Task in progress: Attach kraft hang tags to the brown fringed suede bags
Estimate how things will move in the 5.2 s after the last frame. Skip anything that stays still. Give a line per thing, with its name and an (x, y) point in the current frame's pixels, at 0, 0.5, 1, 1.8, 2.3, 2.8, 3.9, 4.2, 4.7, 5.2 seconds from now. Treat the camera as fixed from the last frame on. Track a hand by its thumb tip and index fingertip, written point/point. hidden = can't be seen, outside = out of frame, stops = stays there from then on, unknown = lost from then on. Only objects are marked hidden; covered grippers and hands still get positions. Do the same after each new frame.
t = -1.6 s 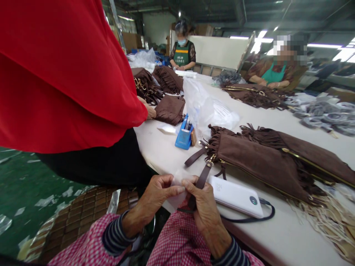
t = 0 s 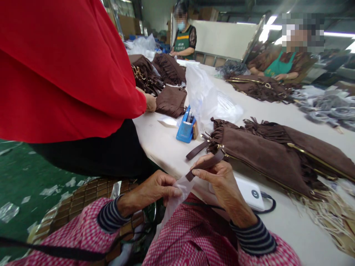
brown wrist strap with gold clasp: (204, 166) (204, 166) (205, 165) (206, 165) (206, 167) (205, 167) (204, 167) (204, 167) (191, 172) (194, 162)
long clear plastic sleeve: (173, 202) (173, 204) (173, 203) (174, 202) (175, 204) (168, 202) (170, 200) (173, 196) (175, 182) (178, 173)
left hand: (182, 194)/(181, 201) (181, 193)/(180, 200) (182, 192)/(184, 197) (184, 192)/(184, 197) (185, 194)/(188, 197) (184, 190)/(185, 194) (193, 184)/(192, 189) (196, 178)/(192, 186) (205, 169)/(197, 176) (206, 160)/(196, 168)
right hand: (195, 171)/(196, 169) (195, 169)/(198, 168) (196, 170)/(198, 168) (198, 168)/(200, 166) (196, 170)/(199, 168) (195, 171)/(197, 170) (194, 174)/(197, 172) (198, 169)/(198, 170) (202, 155)/(201, 161) (220, 157)/(217, 151)

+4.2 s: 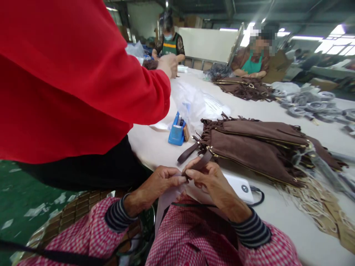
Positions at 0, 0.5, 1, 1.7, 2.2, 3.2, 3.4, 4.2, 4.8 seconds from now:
brown wrist strap with gold clasp: (194, 168) (183, 174) (185, 164) (183, 164) (179, 169) (180, 159) (181, 155) (183, 158) (180, 162)
long clear plastic sleeve: (165, 199) (167, 185) (170, 176) (163, 181) (164, 181) (168, 168) (173, 159) (180, 160) (182, 163)
left hand: (187, 179)/(184, 187) (195, 169)/(188, 177) (196, 160)/(188, 169) (191, 175)/(200, 159) (204, 166)/(207, 150) (184, 167)/(180, 168) (181, 163)/(179, 164) (195, 159)/(195, 160) (209, 158)/(201, 159)
right hand: (188, 171)/(189, 171) (191, 156)/(192, 162) (210, 157)/(207, 151) (201, 157)/(203, 155) (200, 158)/(201, 155) (207, 154)/(204, 154) (206, 151)/(202, 154) (215, 151)/(204, 136) (229, 160)/(213, 144)

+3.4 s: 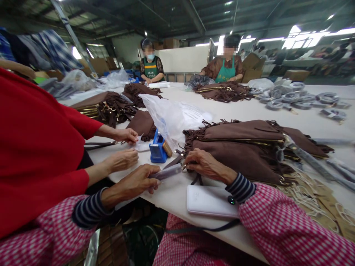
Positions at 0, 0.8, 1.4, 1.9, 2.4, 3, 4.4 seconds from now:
brown wrist strap with gold clasp: (161, 176) (163, 179) (158, 184) (158, 189) (161, 185) (157, 187) (160, 183)
long clear plastic sleeve: (151, 182) (160, 182) (157, 187) (157, 190) (161, 185) (157, 187) (161, 183)
left hand: (160, 185)/(158, 186) (176, 176)/(176, 177) (184, 175)/(180, 176) (179, 179)/(178, 171) (169, 179)/(166, 184) (164, 176)/(162, 181) (157, 178)/(158, 184)
right hand: (187, 166)/(184, 169) (194, 164)/(182, 150) (212, 170)/(193, 157) (175, 175)/(175, 177) (177, 175)/(179, 178) (172, 177)/(176, 180) (176, 173)/(176, 177)

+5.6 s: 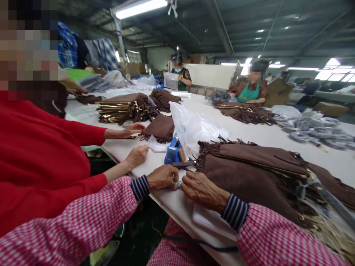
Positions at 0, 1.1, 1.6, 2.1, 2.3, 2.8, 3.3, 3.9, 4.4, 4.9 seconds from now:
brown wrist strap with gold clasp: (175, 185) (173, 193) (165, 195) (165, 197) (165, 197) (162, 194) (161, 191) (166, 188) (167, 196) (172, 204)
long clear plastic sleeve: (177, 185) (173, 193) (166, 195) (165, 197) (165, 197) (162, 194) (161, 191) (166, 188) (167, 196) (172, 204)
left hand: (176, 189)/(176, 184) (177, 196)/(175, 191) (179, 194)/(176, 190) unknown
right hand: (185, 189)/(185, 190) (172, 143)/(176, 147) (171, 149)/(173, 152) (166, 154)/(171, 158) (167, 155)/(173, 158) (180, 162)/(184, 172) (183, 186)/(185, 193) (182, 183)/(186, 193) (182, 188)/(181, 187) (187, 184)/(184, 188)

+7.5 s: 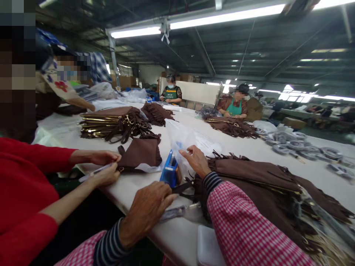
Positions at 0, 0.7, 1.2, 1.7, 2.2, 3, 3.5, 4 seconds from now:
large translucent plastic bag: (190, 142) (195, 149) (200, 148) (194, 149) (190, 145) (187, 140) stops
long clear plastic sleeve: hidden hidden hidden hidden (182, 148) (215, 181) (172, 250) outside
small clear plastic sleeve: hidden hidden hidden hidden hidden (234, 170) (246, 242) (208, 264)
left hand: (174, 194)/(171, 198) (184, 151)/(184, 154) (192, 148)/(191, 150) (188, 139)/(187, 139) (183, 139)/(185, 132) (205, 170)/(204, 162) (198, 199)/(189, 193) (196, 253)/(184, 239)
right hand: (183, 150)/(187, 151) (215, 143)/(216, 149) (216, 145)/(217, 150) (211, 141)/(212, 147) (205, 142)/(207, 146) (247, 176)/(247, 181) (241, 240)/(244, 241) (220, 254)/outside

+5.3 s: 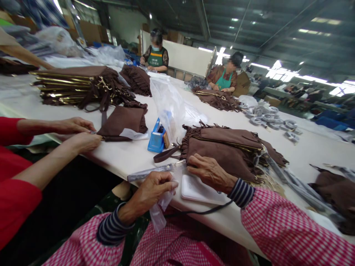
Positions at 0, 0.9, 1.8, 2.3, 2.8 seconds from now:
long clear plastic sleeve: (157, 216) (167, 199) (138, 208) (140, 204) (140, 200)
small clear plastic sleeve: (169, 194) (184, 177) (156, 183) (159, 178) (161, 173)
left hand: (178, 184)/(173, 193) (193, 177)/(188, 180) (162, 179)/(160, 185) (162, 177)/(161, 182) (161, 173)/(160, 178)
right hand: (192, 171)/(190, 174) (195, 165)/(189, 163) (180, 168)/(180, 170) stops

